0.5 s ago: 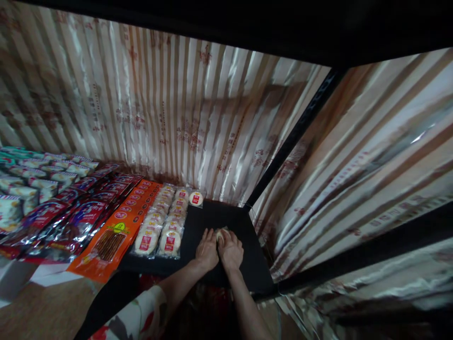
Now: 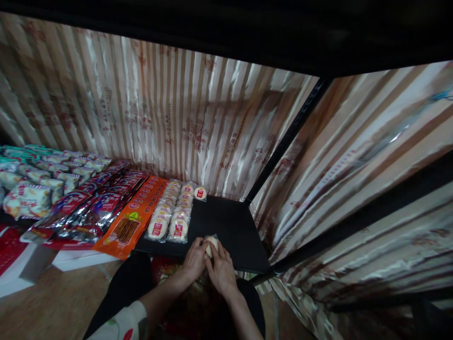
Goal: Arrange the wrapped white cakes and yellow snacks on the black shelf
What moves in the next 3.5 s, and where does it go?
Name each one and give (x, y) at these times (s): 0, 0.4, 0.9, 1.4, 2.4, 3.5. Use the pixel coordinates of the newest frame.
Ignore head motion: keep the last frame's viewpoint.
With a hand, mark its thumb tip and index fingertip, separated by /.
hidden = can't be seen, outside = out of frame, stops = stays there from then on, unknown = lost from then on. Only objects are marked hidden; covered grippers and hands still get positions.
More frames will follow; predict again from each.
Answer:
wrapped white cake with red label: (211, 246) (213, 243) (211, 235) (214, 239) (208, 213) (201, 197)
left hand: (203, 255)/(212, 244) (210, 247)/(216, 233) (204, 244)/(206, 231) (206, 234)/(211, 223) (203, 228)/(203, 214) (203, 214)/(202, 203)
right hand: (208, 256)/(210, 243) (213, 245)/(210, 241) (213, 241)/(215, 239) (216, 235)/(213, 224) (211, 215)/(211, 214) (205, 199)/(207, 199)

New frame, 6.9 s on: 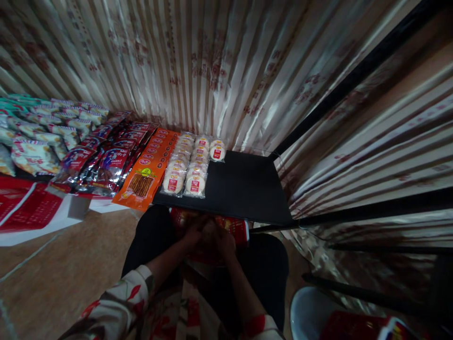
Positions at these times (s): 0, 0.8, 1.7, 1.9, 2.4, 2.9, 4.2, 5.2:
wrapped white cake with red label: (210, 230) (214, 236) (220, 237) (221, 241) (223, 239) (221, 231) (225, 179) (222, 156)
left hand: (206, 235)/(210, 228) (207, 230)/(207, 226) (212, 228)/(209, 225) (208, 228)/(211, 223) (216, 220)/(213, 216) (219, 217)/(221, 210) (221, 199)/(222, 185) (225, 177)/(221, 163)
right hand: (217, 232)/(215, 227) (221, 238)/(224, 240) (226, 241)/(228, 237) (229, 246)/(229, 241) (233, 246)/(227, 241) (230, 227)/(228, 220) (228, 184)/(228, 181) (227, 162)/(225, 159)

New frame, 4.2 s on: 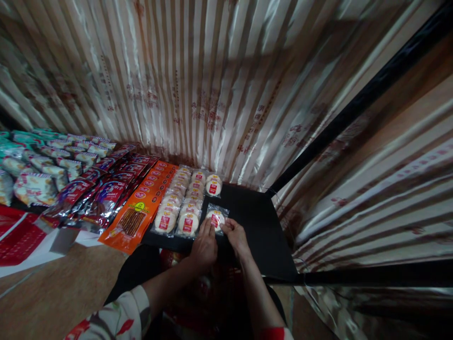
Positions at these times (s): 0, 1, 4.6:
wrapped white cake with red label: (216, 220) (214, 194) (213, 193)
left hand: (213, 242)/(214, 225) (218, 215)/(215, 199) unknown
right hand: (221, 224)/(221, 220) (221, 198)/(220, 195) (211, 288)/(213, 287)

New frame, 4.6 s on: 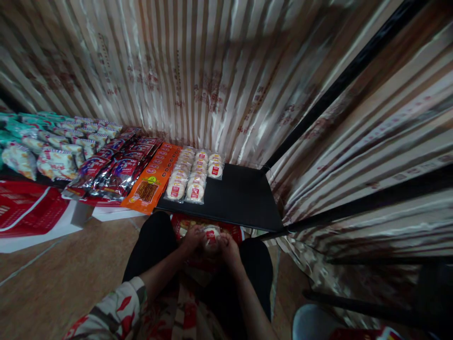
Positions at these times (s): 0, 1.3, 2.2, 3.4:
wrapped white cake with red label: (211, 237) (213, 228) (223, 196) (217, 175)
right hand: (217, 236)/(218, 237) (220, 230)/(222, 222) (226, 197)/(229, 196) (222, 175)/(222, 174)

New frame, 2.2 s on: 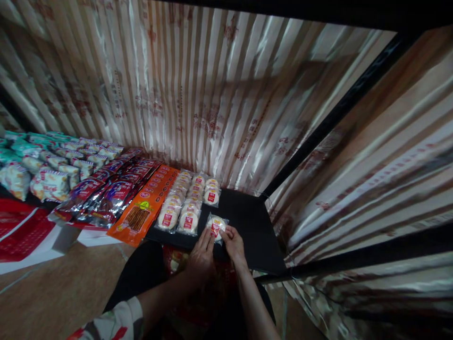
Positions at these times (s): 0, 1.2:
wrapped white cake with red label: (217, 229) (212, 202)
left hand: (210, 253)/(214, 235) (215, 224)/(213, 209)
right hand: (220, 230)/(223, 228) (217, 202)/(218, 201)

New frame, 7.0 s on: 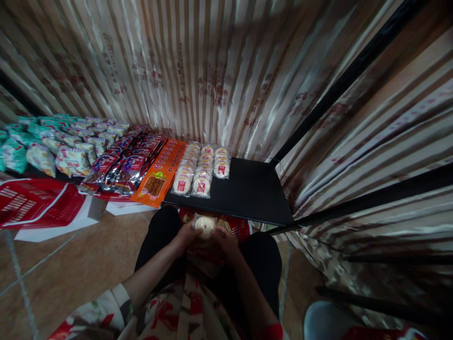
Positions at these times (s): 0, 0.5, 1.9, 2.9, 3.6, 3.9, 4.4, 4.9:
wrapped white cake with red label: (205, 227) (204, 223) (215, 227) (228, 197) (225, 182) (223, 175) stops
left hand: (203, 230)/(203, 224) (201, 225)/(202, 220) (213, 217)/(214, 210) (221, 213)/(224, 204) (224, 199)/(227, 187) (226, 195)/(226, 182) (226, 193)/(226, 180) (226, 194)/(229, 184)
right hand: (212, 231)/(211, 227) (212, 230)/(213, 223) (218, 224)/(216, 217) (233, 196)/(233, 195) (230, 181)/(230, 180) (229, 177)/(228, 175) (229, 175)/(229, 173) (231, 177)/(235, 175)

